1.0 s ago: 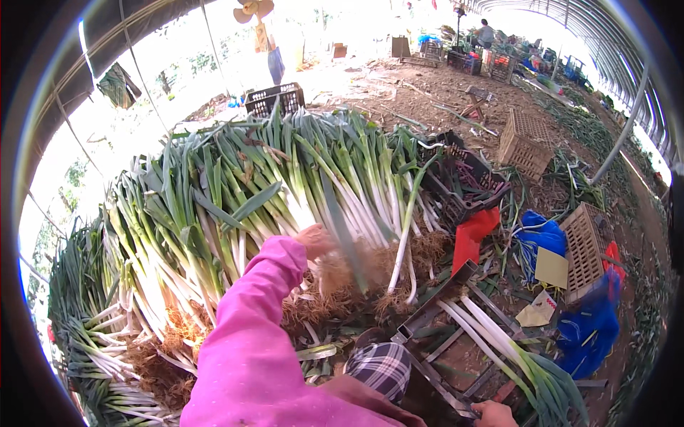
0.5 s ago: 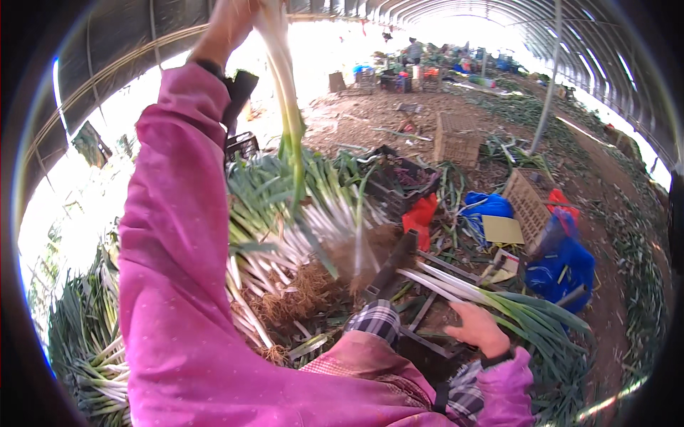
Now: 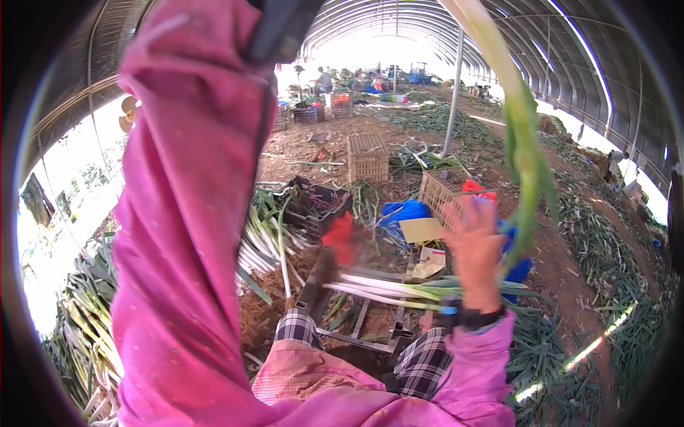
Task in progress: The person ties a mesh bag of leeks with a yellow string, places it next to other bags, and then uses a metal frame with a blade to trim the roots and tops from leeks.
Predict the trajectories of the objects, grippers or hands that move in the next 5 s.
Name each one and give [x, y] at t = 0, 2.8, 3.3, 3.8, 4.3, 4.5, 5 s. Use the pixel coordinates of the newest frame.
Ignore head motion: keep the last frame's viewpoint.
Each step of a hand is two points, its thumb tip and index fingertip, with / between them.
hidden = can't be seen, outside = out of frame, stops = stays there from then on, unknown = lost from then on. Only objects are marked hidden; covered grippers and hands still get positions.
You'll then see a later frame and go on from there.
long leek: [513, 91] [405, 347] [404, 348] [404, 348] hidden hidden hidden
long leek: hidden [415, 336] [407, 324] [402, 333] [404, 319] stops
left hand: outside [372, 335]/[376, 326] [390, 323]/[396, 316] [375, 331]/[376, 330] [382, 320]/[386, 314] [384, 315]/[387, 312] [385, 312]/[389, 304]
right hand: [499, 244]/[478, 203] [425, 357]/[430, 351] [430, 356]/[430, 348] [426, 348]/[424, 341] [418, 349]/[412, 337] stops

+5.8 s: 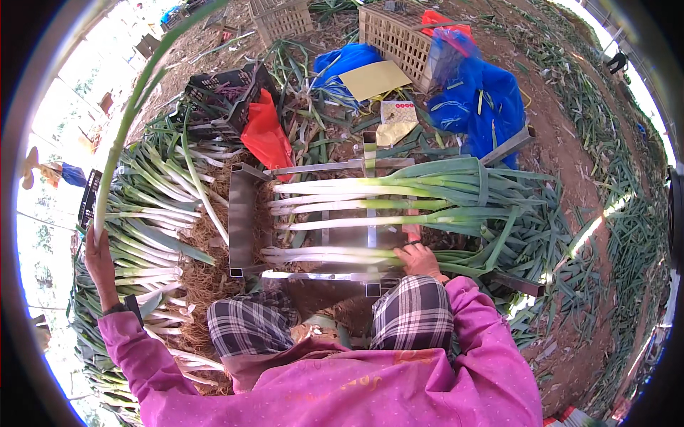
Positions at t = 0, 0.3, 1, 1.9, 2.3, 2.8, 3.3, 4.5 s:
slender leek: [115, 149] [152, 185] stops
long leek: [385, 220] [385, 220] [366, 233] [373, 246] hidden hidden hidden hidden
short slender leek: [374, 204] [374, 204] [374, 204] [374, 204] [364, 216] [166, 141] [162, 160] [162, 160]
long leek: hidden hidden hidden hidden [385, 191] [385, 191] [391, 214] [373, 252]
long leek: hidden hidden hidden hidden hidden hidden [391, 193] [375, 231]
left hand: [102, 229]/[95, 219] [176, 180]/[180, 169] [336, 236]/[336, 233] [319, 230]/[316, 229] [351, 216]/[355, 210] [176, 154]/[175, 139] [358, 218]/[361, 211] [349, 233]/[343, 229]

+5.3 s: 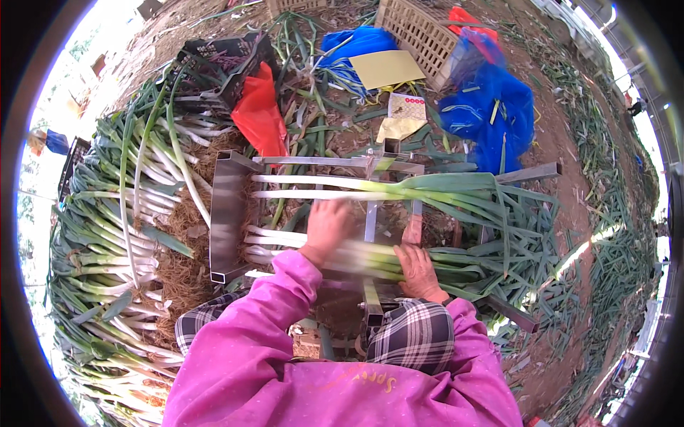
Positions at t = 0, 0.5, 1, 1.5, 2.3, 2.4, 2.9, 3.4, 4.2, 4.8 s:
long leek: [385, 195] [380, 199] [376, 236] [383, 243] hidden hidden hidden hidden hidden hidden
long leek: [385, 187] [385, 187] [385, 187] [393, 198] [369, 231] [369, 230] [366, 231] hidden hidden hidden
left hand: [350, 216]/[349, 206] [347, 191]/[349, 182] [356, 235]/[359, 223] [359, 206]/[363, 189] [347, 230]/[349, 219] [301, 213]/[301, 209] [299, 222]/[290, 211] [284, 219]/[280, 213] [143, 232]/[134, 234] [132, 224]/[135, 229]
right hand: [401, 277]/[397, 248] [401, 275]/[394, 247] [403, 281]/[398, 249] [395, 279]/[393, 238] [392, 278]/[396, 225] [395, 277]/[399, 225] [393, 280]/[389, 229] [398, 269]/[394, 222] [419, 274]/[405, 228] [419, 276]/[409, 227]

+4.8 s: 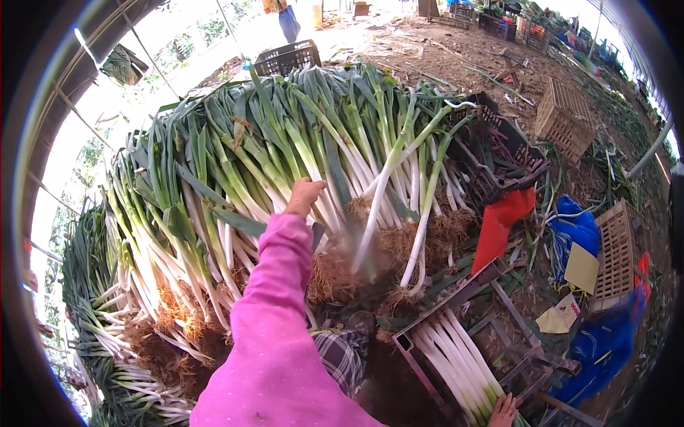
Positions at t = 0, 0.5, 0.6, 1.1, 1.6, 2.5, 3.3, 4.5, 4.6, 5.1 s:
long leek: [314, 174] [326, 171] [319, 182] [335, 198] [335, 202] [329, 212] [320, 190] [505, 379] [500, 374] [508, 385]
left hand: [323, 182]/[319, 186] [334, 175]/[341, 178] [342, 199]/[337, 200] [371, 292]/[373, 248] [371, 258]/[367, 260] [386, 299]/[391, 275] [356, 168]/[363, 171] [486, 354]/[491, 347] [483, 349]/[487, 342] [481, 349]/[489, 345]

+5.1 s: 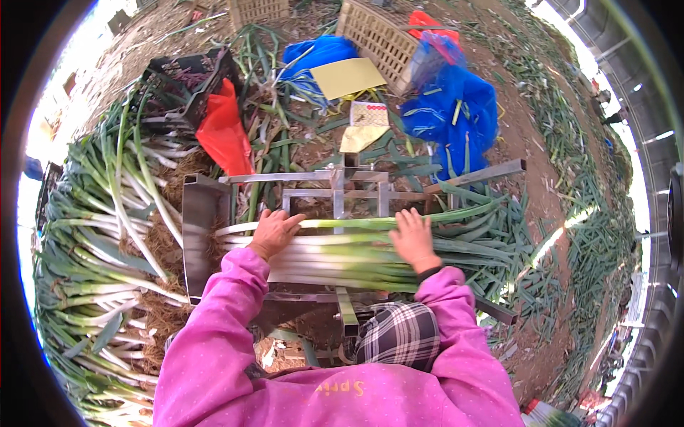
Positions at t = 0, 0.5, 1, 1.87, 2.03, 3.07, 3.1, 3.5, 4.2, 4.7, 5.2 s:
long leek: [363, 223] [362, 223] [363, 227] [342, 233] [359, 232] hidden hidden hidden hidden hidden hidden
thin green leek: hidden hidden hidden hidden hidden hidden hidden [113, 269] [127, 215] stops
thick leek: hidden hidden hidden hidden hidden hidden hidden hidden [101, 263] [102, 260] [96, 278]
left hand: [299, 225]/[303, 215] [294, 224]/[298, 216] [294, 232]/[301, 222] [282, 241]/[288, 229] [303, 234]/[310, 223] [205, 207]/[207, 207] [186, 205]/[189, 204] [122, 265]/[118, 269] [112, 260]/[105, 264] [113, 258]/[113, 263] [93, 272]/[97, 272]
right hand: [400, 228]/[400, 209] [453, 218]/[452, 219] [445, 199]/[442, 198] [474, 222]/[477, 223] [519, 232]/[518, 233] [386, 276]/[383, 224] [387, 276]/[385, 223] unknown

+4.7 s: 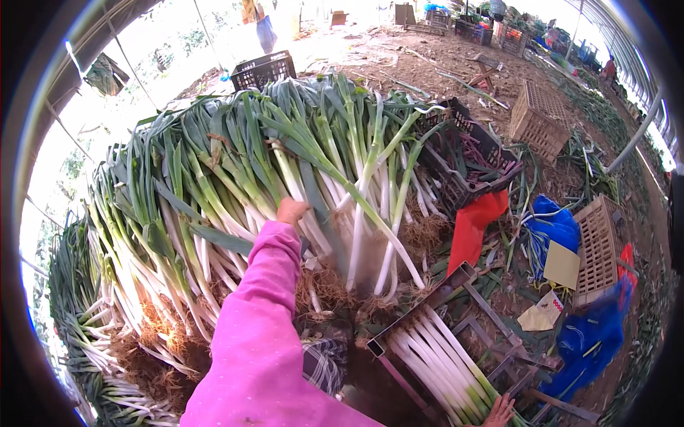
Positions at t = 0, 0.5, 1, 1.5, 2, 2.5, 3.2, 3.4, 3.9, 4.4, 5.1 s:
thick leek: [294, 190] [276, 195] [55, 107] hidden hidden [562, 376] [493, 359] [486, 359] [473, 368] [480, 367] [480, 367]
left hand: [306, 204]/[299, 204] [281, 190]/[283, 193] unknown
right hand: outside/[503, 396] [465, 421]/[500, 394] [462, 410]/[501, 379] [467, 396]/[496, 374] [459, 403]/[496, 379] [458, 409]/[494, 384] [458, 415]/[493, 389] [458, 417]/[493, 390] [479, 400]/[505, 385] [472, 409]/[502, 389] [471, 410]/[504, 390]

